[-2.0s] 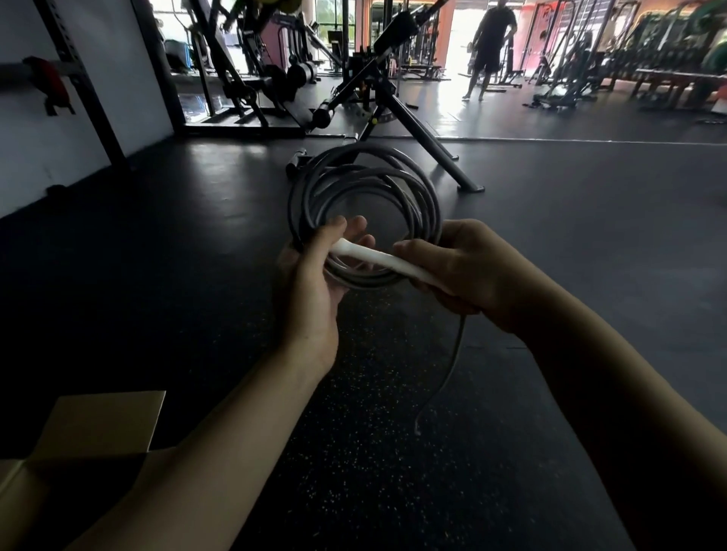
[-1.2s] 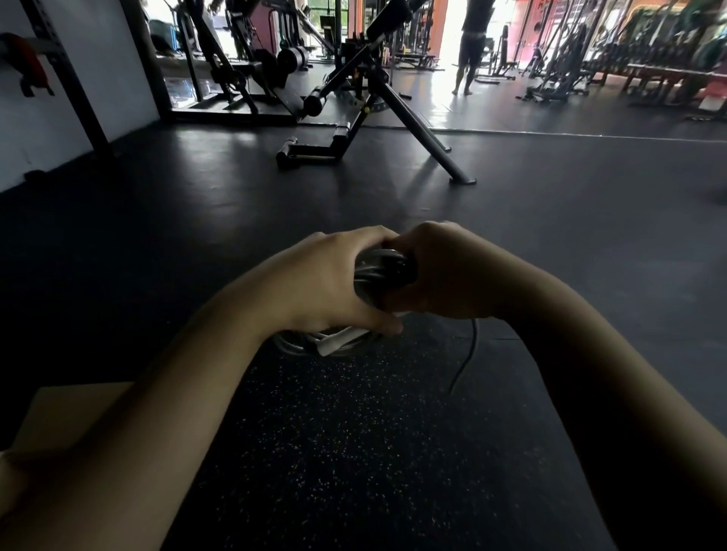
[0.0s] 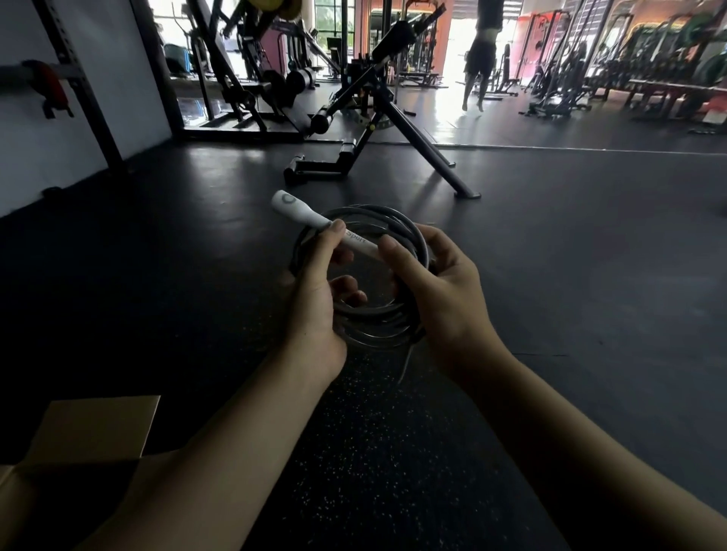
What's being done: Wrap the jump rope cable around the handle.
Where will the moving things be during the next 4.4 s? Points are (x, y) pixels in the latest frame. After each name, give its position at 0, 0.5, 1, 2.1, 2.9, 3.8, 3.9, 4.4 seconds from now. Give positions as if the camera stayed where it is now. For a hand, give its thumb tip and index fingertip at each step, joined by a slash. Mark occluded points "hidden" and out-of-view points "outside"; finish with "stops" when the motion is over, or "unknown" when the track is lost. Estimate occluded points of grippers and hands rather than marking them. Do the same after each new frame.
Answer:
coiled grey jump rope with white handle: (363, 268) (398, 295) (380, 329) (345, 212) (347, 242) (362, 314) (371, 294) (354, 253)
left hand: (345, 224)/(352, 234) (303, 241)/(339, 216) (404, 326)/(382, 303) (321, 206)/(359, 234) (344, 230)/(318, 148) (386, 303)/(393, 239) (386, 280)/(391, 238) (349, 208)/(336, 207)
right hand: (387, 247)/(388, 238) (398, 264)/(390, 258) (370, 281)/(380, 254) (358, 258)/(340, 261) (387, 248)/(392, 259) (396, 216)/(396, 242) (411, 183)/(384, 223) (361, 220)/(383, 257)

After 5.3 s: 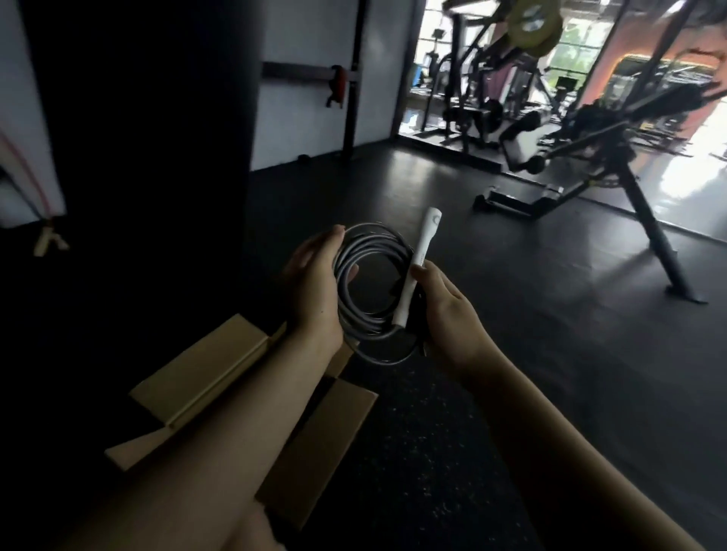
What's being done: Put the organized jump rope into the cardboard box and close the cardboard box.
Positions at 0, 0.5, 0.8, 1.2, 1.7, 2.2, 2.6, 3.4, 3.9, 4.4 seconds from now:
coiled grey jump rope with white handle: (381, 286) (277, 334) (262, 365) (257, 402) (258, 412) (257, 405) (257, 405) (257, 405) (257, 405) hidden
brown cardboard box: (256, 409) (256, 409) (256, 409) (256, 409) (256, 409) (256, 409) (262, 405) (271, 404) (280, 397) (266, 402)
left hand: (339, 232)/(343, 232) (251, 307)/(258, 308) (232, 354)/(238, 354) (229, 403)/(230, 406) (230, 419)/(228, 418) (205, 389)/(207, 388) (151, 403)/(138, 401) (194, 397)/(171, 419) (223, 387)/(208, 398) (255, 423)/(238, 410)
right hand: (417, 266)/(392, 276) (308, 308)/(291, 317) (285, 344)/(275, 352) (270, 387)/(267, 396) (268, 404)/(273, 401) (259, 375)/(263, 373) (265, 342)/(265, 341) (306, 340)/(320, 320) (306, 329)/(320, 320) (270, 404)/(266, 384)

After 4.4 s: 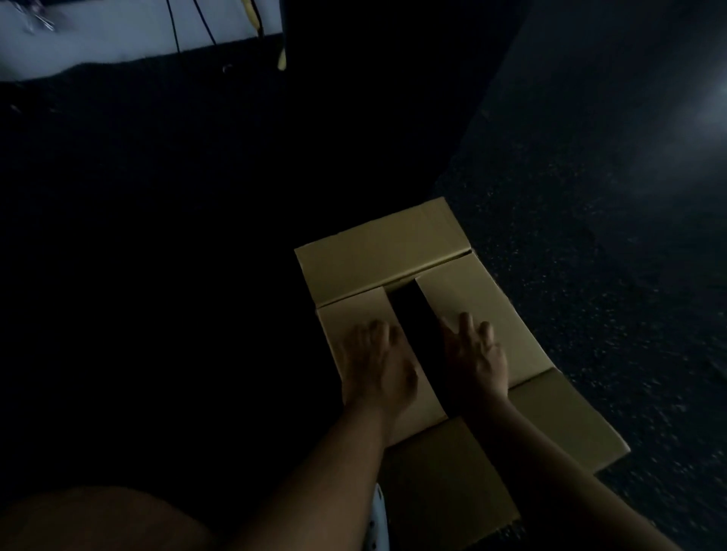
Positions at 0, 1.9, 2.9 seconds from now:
left hand: (407, 367)/(394, 336) (422, 270)/(416, 265) (417, 346)/(418, 333)
right hand: (435, 351)/(440, 320) (453, 394)/(448, 356) (426, 348)/(407, 321)

